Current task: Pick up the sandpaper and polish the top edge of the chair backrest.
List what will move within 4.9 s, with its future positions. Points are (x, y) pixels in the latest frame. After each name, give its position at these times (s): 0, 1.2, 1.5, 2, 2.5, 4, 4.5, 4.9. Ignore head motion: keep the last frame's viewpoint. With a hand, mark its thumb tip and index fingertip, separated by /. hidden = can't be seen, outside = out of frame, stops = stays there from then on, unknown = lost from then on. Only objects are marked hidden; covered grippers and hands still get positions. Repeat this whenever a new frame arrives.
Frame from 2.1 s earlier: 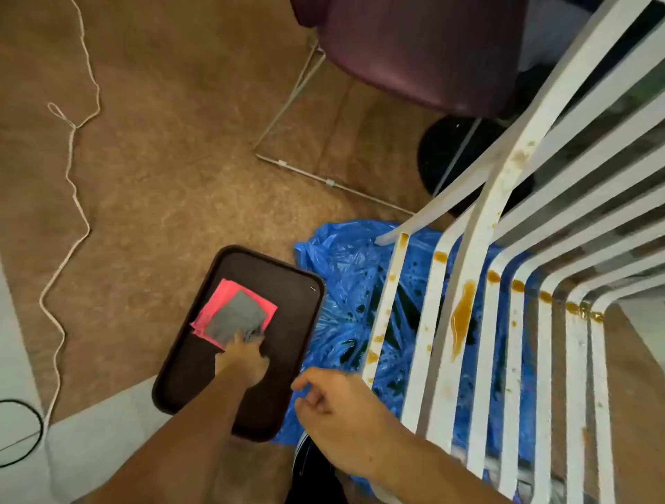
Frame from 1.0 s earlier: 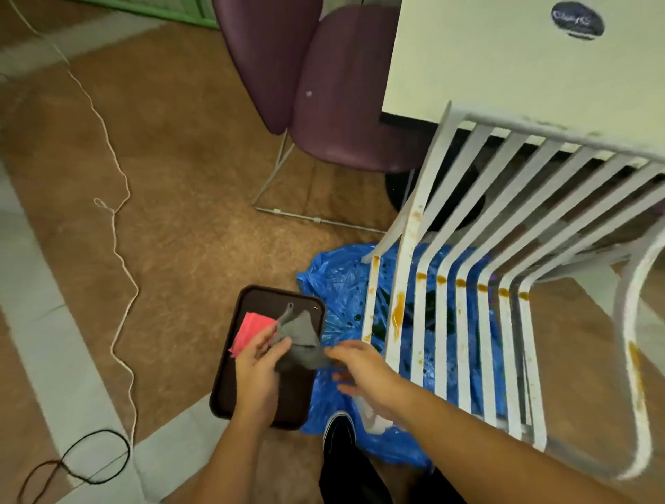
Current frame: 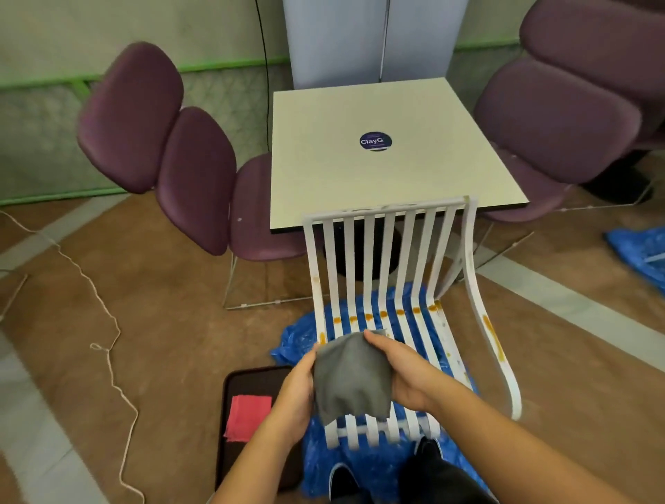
gray sandpaper sheet: (352, 377) (468, 277) (458, 245) (437, 171) (408, 199) (408, 201) (399, 203) (432, 197)
left hand: (321, 343)/(340, 353) (432, 270)/(436, 271) (394, 264)/(398, 262) (328, 201)/(330, 201) (325, 194)/(318, 194) stops
right hand: (363, 333)/(352, 343) (480, 251)/(463, 262) (463, 222)/(456, 238) (441, 174)/(435, 176) (409, 205)/(408, 193) (424, 185)/(413, 190) (387, 210)/(387, 204) (415, 196)/(414, 199)

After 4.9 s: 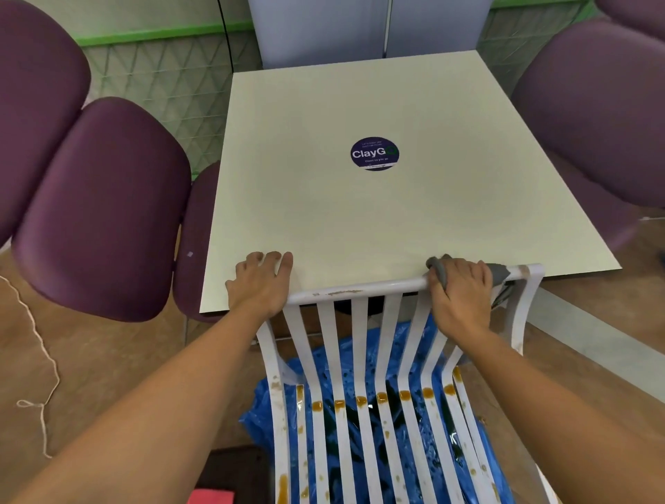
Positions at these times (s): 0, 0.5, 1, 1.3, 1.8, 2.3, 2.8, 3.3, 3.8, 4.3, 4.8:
gray sandpaper sheet: (464, 272) (355, 291) (333, 384) (342, 268) (325, 294) (391, 284) (403, 284) (393, 285) (490, 271) (492, 278) (521, 301)
left hand: (282, 263)/(279, 256) (276, 260)/(277, 253) (269, 262)/(269, 251) (258, 245)/(277, 250) (258, 244)/(277, 254) (278, 278)/(275, 251) (273, 279)/(274, 254) (292, 268)/(284, 265) stops
right hand: (436, 271)/(433, 267) (322, 309)/(332, 271) (347, 344)/(335, 357) (347, 266)/(335, 260) (297, 314)/(300, 289) (365, 290)/(369, 283) (375, 287)/(368, 283) (366, 292)/(362, 285) (469, 269)/(454, 273) (472, 292)/(466, 268) (504, 308)/(544, 288)

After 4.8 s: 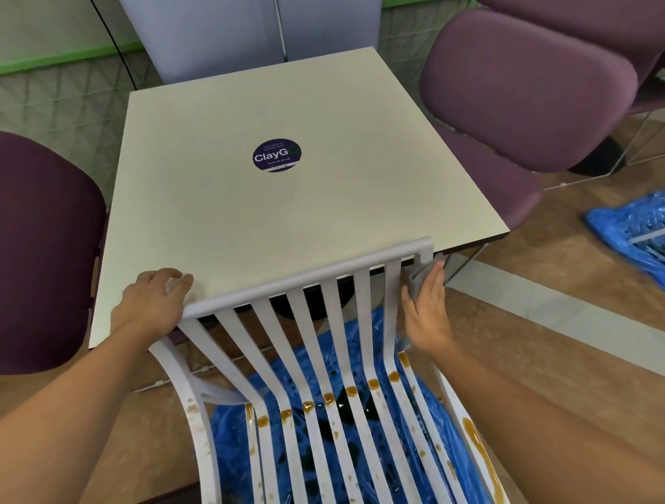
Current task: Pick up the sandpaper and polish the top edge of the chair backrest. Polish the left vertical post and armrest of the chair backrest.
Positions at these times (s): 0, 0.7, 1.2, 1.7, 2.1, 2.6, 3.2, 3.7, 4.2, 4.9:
gray sandpaper sheet: (420, 277) (428, 316) (435, 357) (423, 283) (433, 322) (246, 301) (186, 386) (174, 367) (186, 403) (211, 470)
left hand: (185, 277)/(178, 275) (183, 277)/(180, 275) (178, 280)/(179, 274) (175, 283)/(181, 274) (160, 295)/(168, 272) (111, 328)/(124, 318) (154, 475)/(160, 464) outside/(163, 496) outside outside
right hand: (404, 286)/(438, 260) (424, 302)/(429, 301) (421, 360)/(445, 345) (407, 283)/(427, 269) (434, 320)/(436, 315) (194, 314)/(209, 281) (165, 452)/(163, 415) (160, 418)/(154, 383) (167, 461)/(175, 430) (200, 463)/(198, 441)

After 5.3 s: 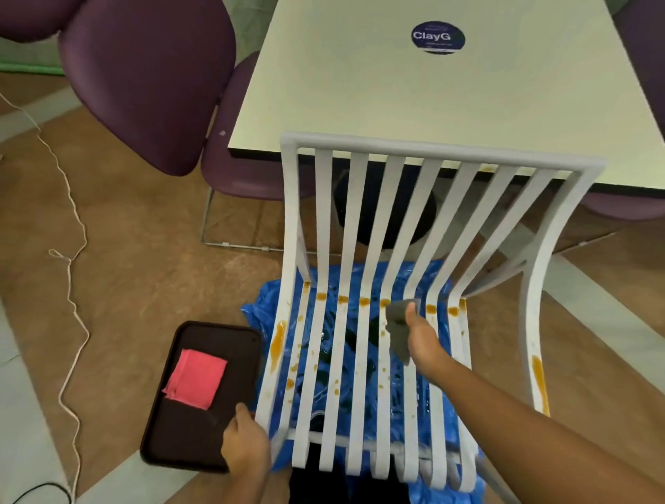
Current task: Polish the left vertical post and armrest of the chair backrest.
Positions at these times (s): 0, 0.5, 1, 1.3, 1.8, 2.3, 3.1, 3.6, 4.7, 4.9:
gray sandpaper sheet: (400, 328) (330, 403) (290, 407) (268, 402) (265, 405) (268, 365) (266, 369) (270, 342) (262, 358) (275, 301)
left hand: (238, 407)/(250, 417) (248, 418)/(265, 432) (248, 402)/(262, 410) (243, 409)/(261, 414) (242, 409)/(257, 416) (238, 406)/(257, 416) (244, 402)/(261, 416) (249, 404)/(262, 424) stops
right hand: (409, 304)/(399, 312) (342, 386)/(335, 387) (296, 392)/(289, 392) (258, 408)/(258, 403) (261, 412)/(259, 429) (262, 355)/(254, 367) (261, 363)/(257, 378) (264, 326)/(261, 336) (256, 337)/(260, 353) (265, 279)/(270, 289)

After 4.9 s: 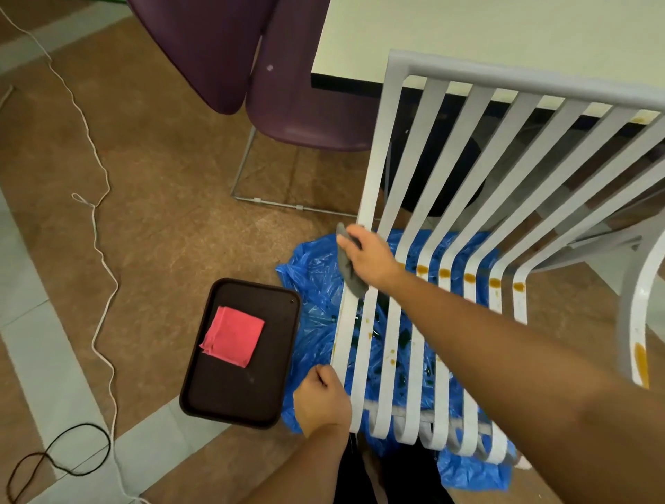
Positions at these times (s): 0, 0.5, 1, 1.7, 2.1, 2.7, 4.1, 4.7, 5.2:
gray sandpaper sheet: (350, 263) (334, 328) (358, 216) (335, 350) (370, 332) (381, 278) (361, 288) (369, 286) (339, 270)
left hand: (318, 371)/(332, 393) (318, 371)/(334, 391) (317, 372)/(333, 392) (314, 371)/(335, 388) (316, 363)/(334, 392) (333, 355)/(332, 394) stops
right hand: (340, 237)/(346, 250) (329, 311)/(334, 330) (356, 186)/(362, 189) (328, 322)/(335, 335) (380, 317)/(366, 311) (381, 295)/(386, 258) (372, 293)/(355, 272) (395, 260)/(380, 269) (321, 285)/(342, 266)

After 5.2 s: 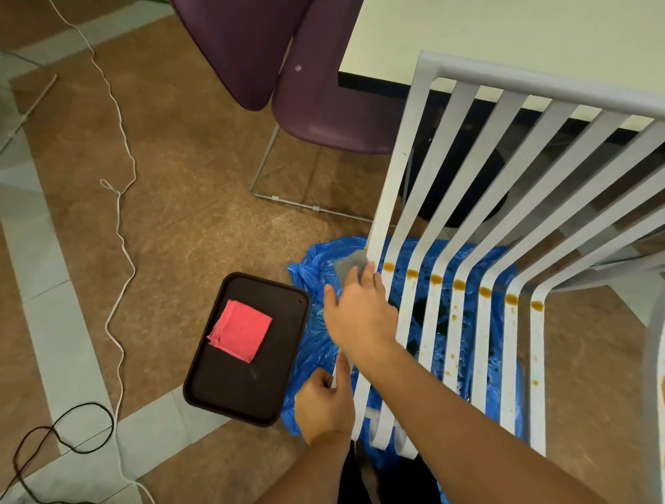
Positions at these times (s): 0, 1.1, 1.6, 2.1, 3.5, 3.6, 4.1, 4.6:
gray sandpaper sheet: (351, 270) (357, 299) (420, 96) (361, 268) hidden hidden (396, 76) (419, 49)
left hand: (340, 360)/(334, 398) (340, 356)/(335, 397) (338, 358)/(335, 398) (325, 359)/(337, 397) (318, 360)/(337, 383) (317, 361)/(340, 388) (318, 363)/(338, 395) (318, 362)/(343, 381)
right hand: (331, 284)/(355, 267) (345, 329)/(345, 293) (395, 137)/(393, 87) (343, 292)/(349, 265) (353, 282)/(364, 279) (372, 222)/(380, 219) (421, 55)/(427, 39) (450, 48)/(457, 57)

